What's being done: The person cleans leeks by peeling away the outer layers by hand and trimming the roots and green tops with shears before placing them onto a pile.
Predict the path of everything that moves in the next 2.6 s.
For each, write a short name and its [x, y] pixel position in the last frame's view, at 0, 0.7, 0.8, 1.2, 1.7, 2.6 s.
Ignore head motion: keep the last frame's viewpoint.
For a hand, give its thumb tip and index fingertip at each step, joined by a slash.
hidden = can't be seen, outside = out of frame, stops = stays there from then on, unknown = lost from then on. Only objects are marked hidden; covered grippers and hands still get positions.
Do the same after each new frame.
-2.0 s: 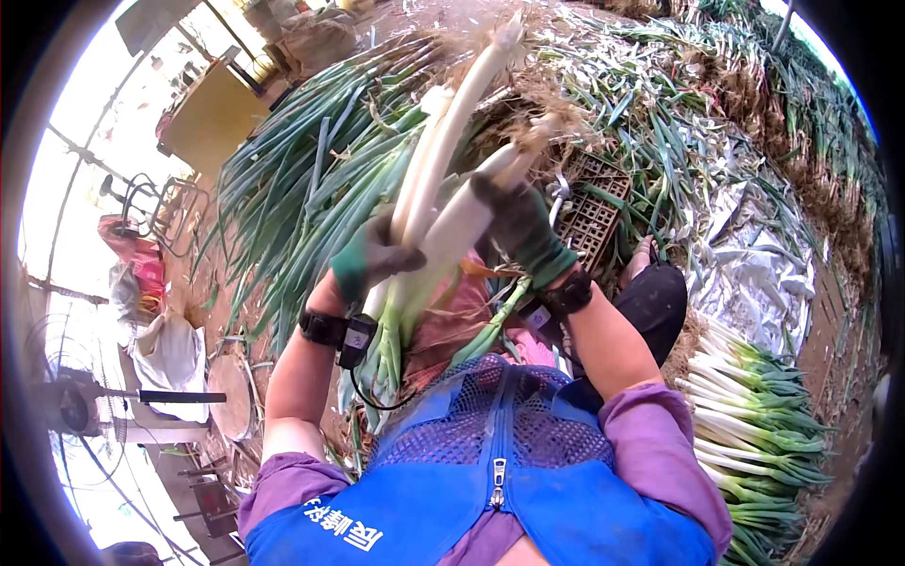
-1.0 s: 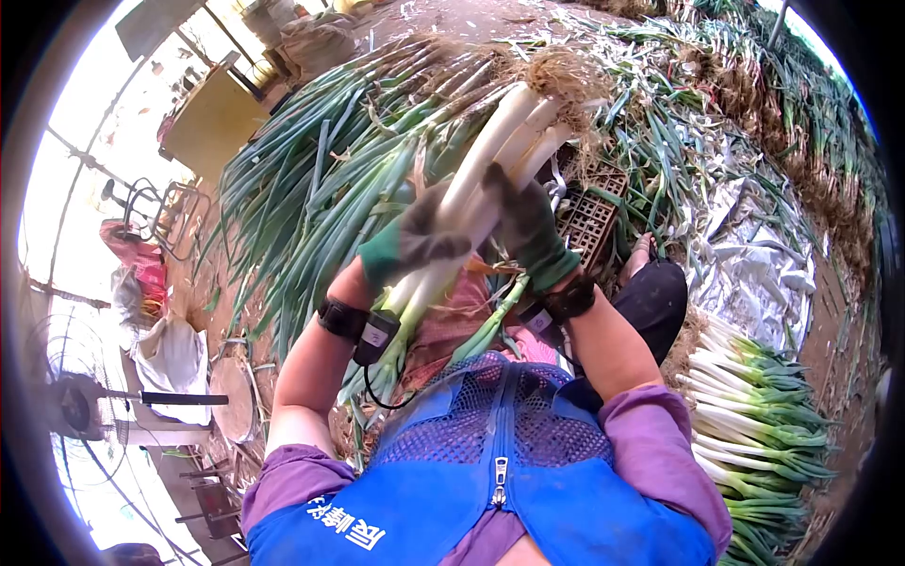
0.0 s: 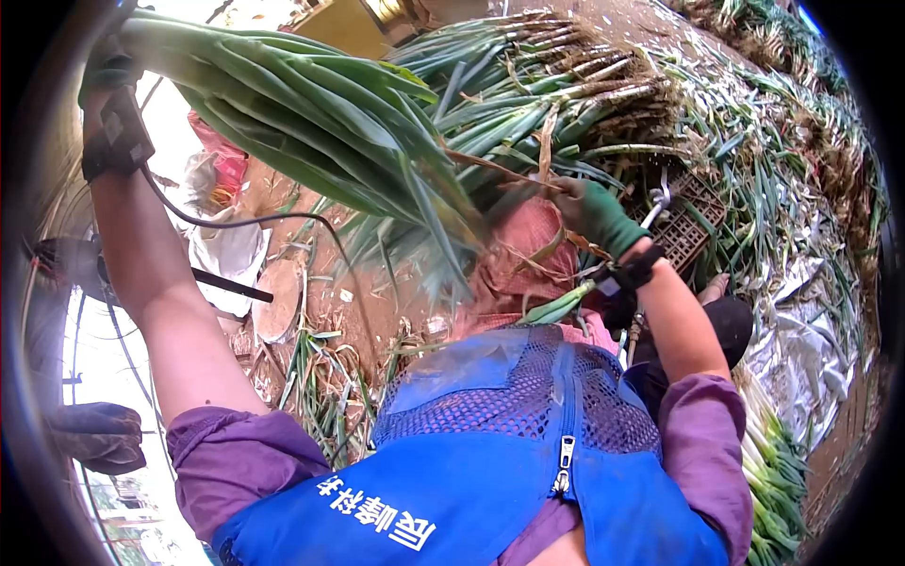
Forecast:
bunch of peeled leeks: [212, 64] [222, 72] [221, 74] [224, 87] [249, 82] [303, 78]
right hand: [551, 193]/[540, 189] [475, 295]/[457, 281] [490, 214]/[473, 197] [444, 244]/[427, 232] [507, 155]/[492, 144] [528, 181]/[523, 171]

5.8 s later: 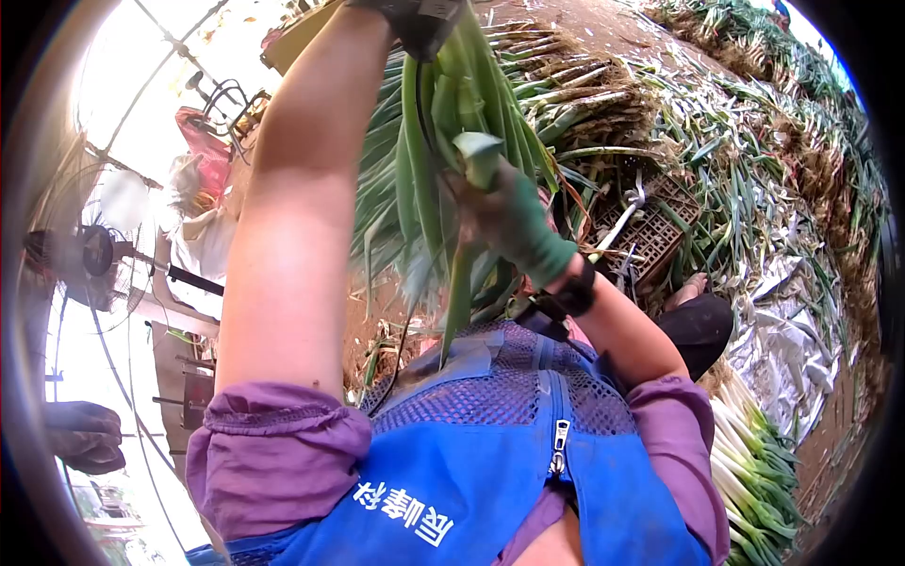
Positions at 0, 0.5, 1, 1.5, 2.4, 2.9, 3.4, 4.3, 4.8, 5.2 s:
bunch of peeled leeks: hidden hidden hidden [257, 74] [659, 166] [764, 306] hidden [748, 484] [753, 467] [760, 453]
single leek with loose skin: [611, 238] [611, 238] [611, 238] [611, 238] [611, 238] [611, 238] [611, 238] [611, 238] [609, 269] [609, 270]

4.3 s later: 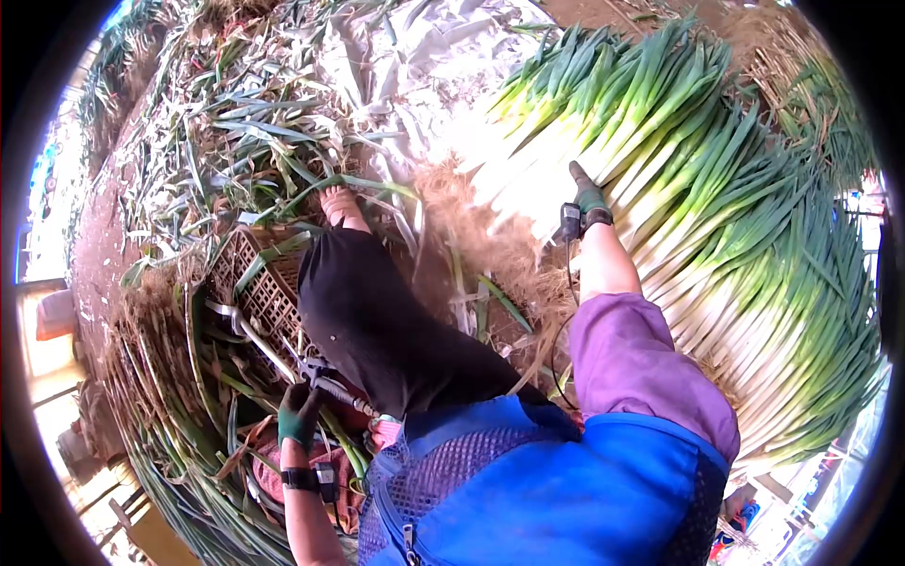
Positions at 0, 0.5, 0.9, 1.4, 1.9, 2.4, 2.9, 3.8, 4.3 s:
bunch of peeled leeks: [601, 153] [579, 140] [560, 130] [571, 133] [574, 147] hidden hidden hidden hidden
single leek with loose skin: [314, 400] [314, 401] [315, 400] [313, 398] [310, 391] [257, 440] [241, 462] [298, 507] [315, 449]
left hand: [317, 394]/[310, 387] [316, 397]/[310, 390] [321, 396]/[312, 387] [318, 396]/[309, 390] [315, 377]/[308, 368] [258, 419]/[265, 412] [234, 452]/[246, 434] [302, 515]/[315, 503] [294, 479]/[269, 454]
right hand: [574, 162]/[569, 179] [564, 146]/[556, 167] [552, 125]/[545, 141] [543, 145]/[550, 169] [519, 187]/[522, 195] [294, 361]/[289, 334] [324, 418]/[317, 380] [198, 292]/[183, 262] [387, 382]/[380, 381]

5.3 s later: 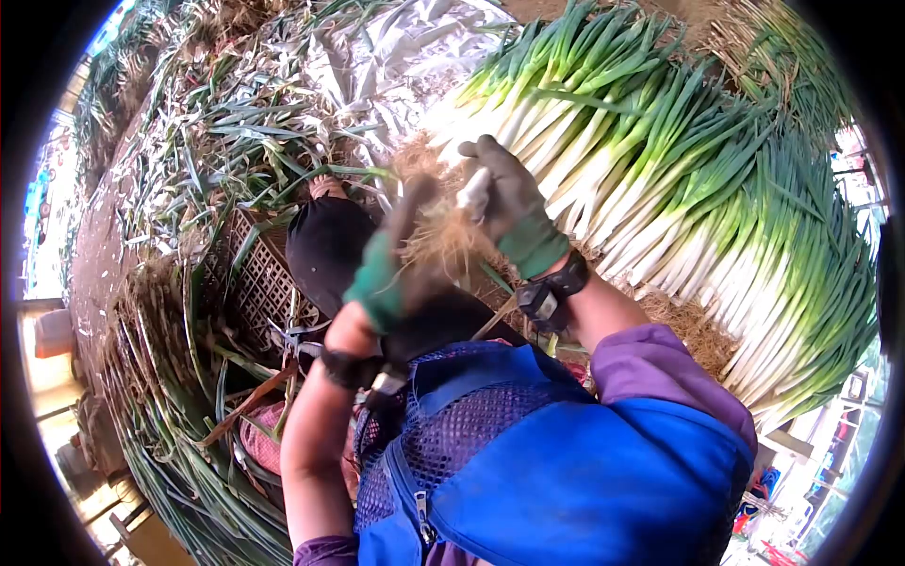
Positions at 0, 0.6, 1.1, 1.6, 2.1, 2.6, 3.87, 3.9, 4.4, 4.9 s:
single leek with loose skin: [474, 191] [612, 35] [585, 143] hidden hidden hidden hidden hidden hidden hidden
metal trimming tool: [300, 344] [300, 344] [300, 344] [300, 344] [287, 329] [274, 357] [317, 343] [318, 343] [322, 349] [327, 407]
strip of leek skin: hidden [452, 206] [275, 210] [272, 52] hidden hidden hidden hidden hidden hidden
left hand: [444, 251]/[430, 203] [404, 231]/[408, 231] [222, 136]/[237, 118] [215, 217]/[215, 197] [321, 338]/[328, 323] [323, 397]/[318, 378] unknown
right hand: [489, 144]/[474, 160] [575, 49]/[576, 53] [554, 154]/[558, 166] [436, 226]/[437, 232] [338, 338]/[336, 304] [304, 368]/[307, 353] [343, 359]/[328, 316] [343, 357]/[329, 316] [347, 371]/[343, 342] [363, 420]/[344, 393]

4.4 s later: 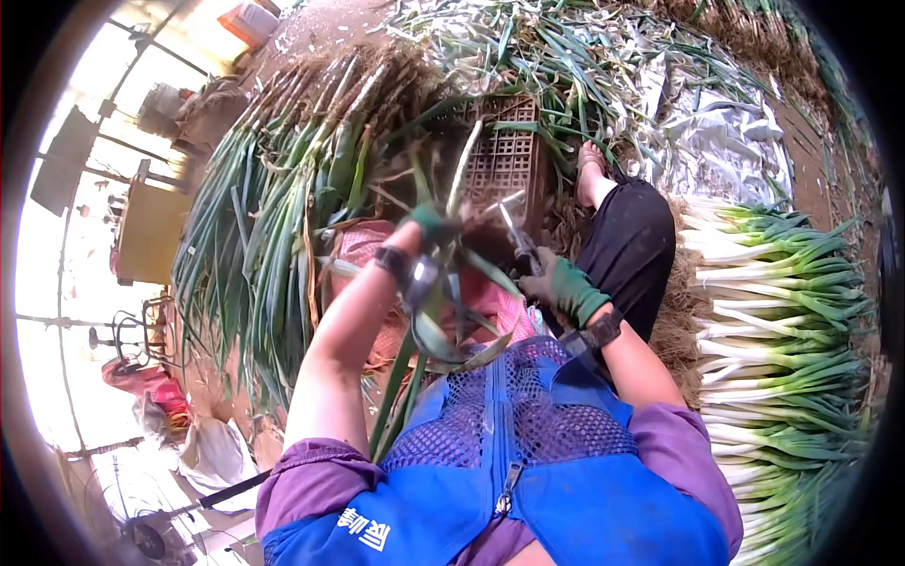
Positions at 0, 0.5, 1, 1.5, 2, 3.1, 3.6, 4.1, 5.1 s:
metal trimming tool: [525, 249] [486, 284] [478, 282] [479, 218] [475, 198] [490, 206] [492, 215] [489, 239] [475, 233]
thin leek: [445, 233] [450, 252] [442, 248] [449, 244] [444, 259] [441, 232] [441, 232] [441, 232] hidden
thick leek: hidden hidden hidden hidden hidden [320, 154] [327, 178] [423, 232] [426, 244]
left hand: [457, 225]/[450, 223] [458, 253]/[452, 247] [446, 251]/[439, 236] [453, 258]/[443, 245] [445, 286]/[436, 266] [323, 166]/[303, 159] [341, 192]/[341, 186] [435, 245]/[427, 244] [428, 250]/[421, 250]
right hand: [523, 283]/[535, 263] [504, 326]/[507, 293] [502, 323]/[504, 291] [487, 254]/[502, 240] [479, 227]/[494, 218] [492, 243]/[517, 220] [488, 247]/[513, 228] [495, 275]/[507, 261] [486, 271]/[497, 252]

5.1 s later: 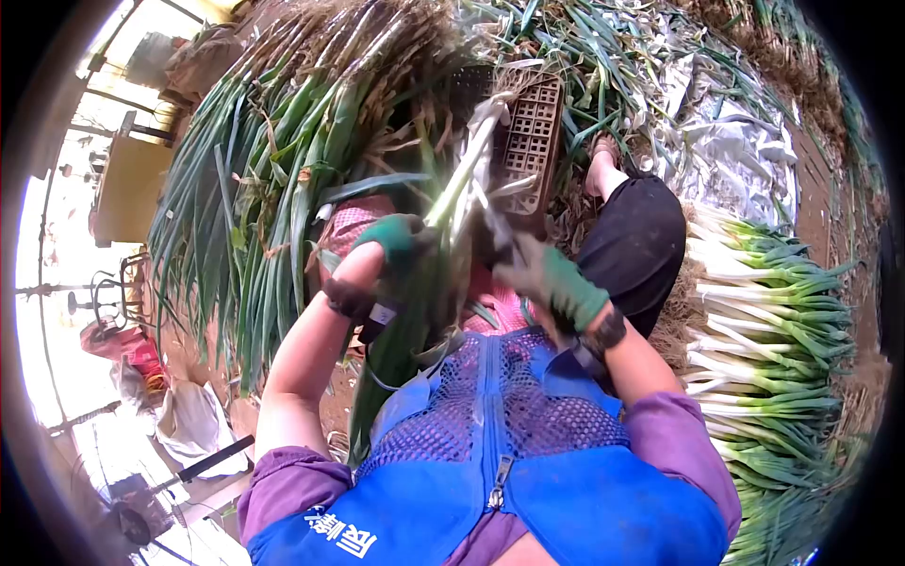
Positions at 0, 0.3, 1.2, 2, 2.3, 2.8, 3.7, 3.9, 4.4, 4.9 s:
metal trimming tool: [499, 233] [503, 283] [502, 217] [508, 175] [513, 189] [509, 193] [515, 189] [518, 181] [519, 190] [497, 251]
thick leek: [430, 226] [454, 232] [438, 235] [435, 225] [448, 214] stops
leek with withered leaves: hidden hidden hidden [342, 120] [341, 109] [338, 121] [207, 106] hidden [412, 152] [433, 187]
left hand: [433, 234]/[424, 232] [461, 240]/[446, 240] [446, 245]/[440, 235] [414, 219]/[412, 205] [346, 131]/[323, 108] [339, 138]/[332, 133] [227, 126]/[222, 117] unknown
right hand: [500, 271]/[511, 247] [512, 333]/[518, 295] [497, 252]/[514, 237] [495, 189]/[517, 194] [496, 206]/[518, 204] [501, 217]/[525, 210] [502, 214]/[530, 204] [506, 207]/[532, 194] [508, 214]/[511, 210] [502, 291]/[503, 265]

